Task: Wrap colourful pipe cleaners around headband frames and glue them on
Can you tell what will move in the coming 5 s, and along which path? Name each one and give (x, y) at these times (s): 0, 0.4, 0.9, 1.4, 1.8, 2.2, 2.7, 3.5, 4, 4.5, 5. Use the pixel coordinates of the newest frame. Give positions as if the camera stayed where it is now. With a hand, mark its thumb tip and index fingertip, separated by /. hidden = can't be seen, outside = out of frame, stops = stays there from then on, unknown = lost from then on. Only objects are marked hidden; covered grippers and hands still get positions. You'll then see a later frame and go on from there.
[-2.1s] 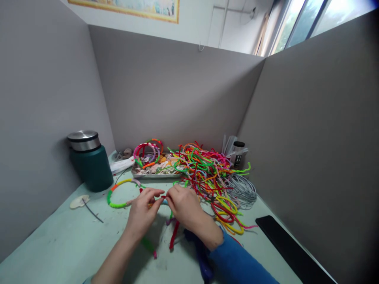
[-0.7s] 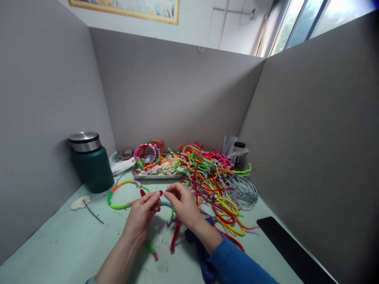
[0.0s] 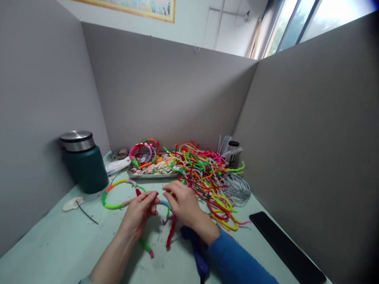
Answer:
blue hot glue gun: (194, 243) (193, 234) (211, 235) (185, 198) (182, 205) (180, 207) (181, 208) (178, 208) (177, 210) (169, 228) (159, 248)
short red pipe cleaner piece: (158, 193) (157, 195) (156, 195) (157, 193) (156, 192) (157, 193) (157, 193) (156, 193) (158, 194) (156, 194) (145, 188)
left hand: (158, 193)/(157, 195) (158, 194)/(157, 196) (156, 196)/(156, 194) (157, 195)/(156, 195) (156, 193)/(155, 194) (157, 194)/(156, 195) (157, 194)/(156, 195) (156, 194)/(155, 195) (158, 194)/(157, 196) (156, 194)/(155, 196) (145, 188)/(144, 191)
right hand: (167, 193)/(164, 191) (192, 243)/(197, 231) (212, 252)/(219, 223) (183, 201)/(176, 204) (177, 211)/(172, 219) (174, 214)/(170, 224) (175, 214)/(173, 223) (175, 217)/(171, 221) (174, 219)/(172, 223) unknown

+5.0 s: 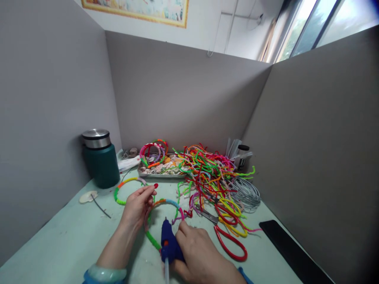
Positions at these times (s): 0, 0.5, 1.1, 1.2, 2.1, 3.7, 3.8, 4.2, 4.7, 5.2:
multicoloured headband with blue and magenta sections: (170, 202) (168, 200) (175, 174) (172, 177) (169, 189) (171, 179) (172, 179) (171, 180) (168, 181) (154, 174)
blue hot glue gun: (169, 245) (163, 254) stops
short red pipe cleaner piece: (156, 186) (156, 187) (152, 182) (152, 181) (165, 188) (175, 180) (176, 178) (175, 180) hidden hidden
left hand: (157, 186)/(155, 188) (156, 187)/(154, 189) (152, 183)/(151, 183) (152, 183)/(150, 182) (162, 193)/(164, 191) (159, 188)/(152, 176) (158, 186)/(158, 182) (158, 187)/(159, 184) (153, 185)/(154, 185) (135, 182)/(135, 187)
right hand: (173, 266)/(175, 243) (173, 204)/(174, 201) (185, 178)/(184, 179) (181, 181)/(180, 181) (170, 191)/(168, 191) (176, 184)/(175, 185) (177, 182)/(177, 182) (178, 183)/(174, 181) (172, 188)/(175, 176) (173, 231)/(180, 231)

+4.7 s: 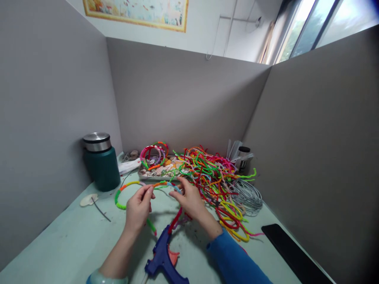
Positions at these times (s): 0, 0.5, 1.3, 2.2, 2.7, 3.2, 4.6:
multicoloured headband with blue and magenta sections: (168, 184) (153, 177) (149, 176) (157, 190) (157, 191) (159, 195) (161, 197)
long green pipe cleaner: hidden (170, 196) (167, 191) (181, 177) (179, 176) (176, 175) (171, 182)
left hand: (153, 188)/(154, 188) (134, 186)/(135, 190) (135, 184)/(133, 188) (145, 192)/(143, 193) (144, 195)/(146, 191) (148, 206)/(146, 209) (165, 206)/(164, 209)
right hand: (172, 191)/(175, 179) (173, 235)/(180, 235) (168, 196)/(167, 191) (199, 179)/(193, 188) (196, 181)/(191, 191) (200, 197)/(196, 195) (185, 201)/(185, 194)

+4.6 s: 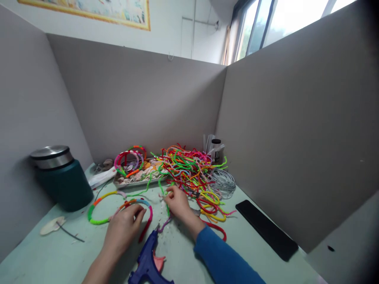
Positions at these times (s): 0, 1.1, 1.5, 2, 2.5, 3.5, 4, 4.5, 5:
red-handled pliers: (204, 206) (204, 206) (203, 203) (198, 212) (161, 219) (161, 223) (159, 222) (165, 218) (178, 214)
long green pipe cleaner: (149, 185) (152, 190) (153, 193) (148, 192) (150, 194) (147, 196) (146, 190) stops
right hand: (166, 200)/(165, 193) (209, 224)/(208, 226) (205, 200)/(203, 197) (193, 210)/(189, 196) (154, 229)/(153, 213) (152, 232)/(153, 216) (151, 227)/(152, 220) (160, 216)/(162, 211) (172, 200)/(172, 204)

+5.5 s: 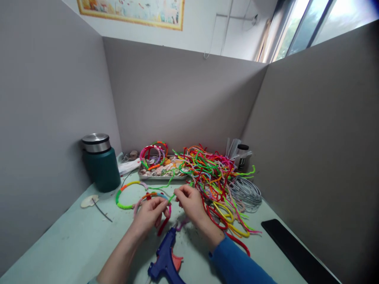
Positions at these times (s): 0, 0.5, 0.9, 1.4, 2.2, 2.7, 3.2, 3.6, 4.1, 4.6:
left hand: (170, 201)/(169, 209) (168, 197)/(166, 199) (160, 192)/(161, 194) (168, 198)/(166, 206) (169, 199)/(168, 204) (170, 202)/(168, 206) (171, 202)/(169, 207) (169, 204)/(170, 207) stops
right hand: (176, 190)/(177, 197) (178, 188)/(178, 195) (170, 195)/(171, 201) (171, 198)/(166, 197) (174, 198)/(172, 200) (175, 197)/(171, 197) (172, 200)/(171, 201) (174, 202)/(173, 203) (174, 200)/(172, 202) (174, 198)/(171, 199)

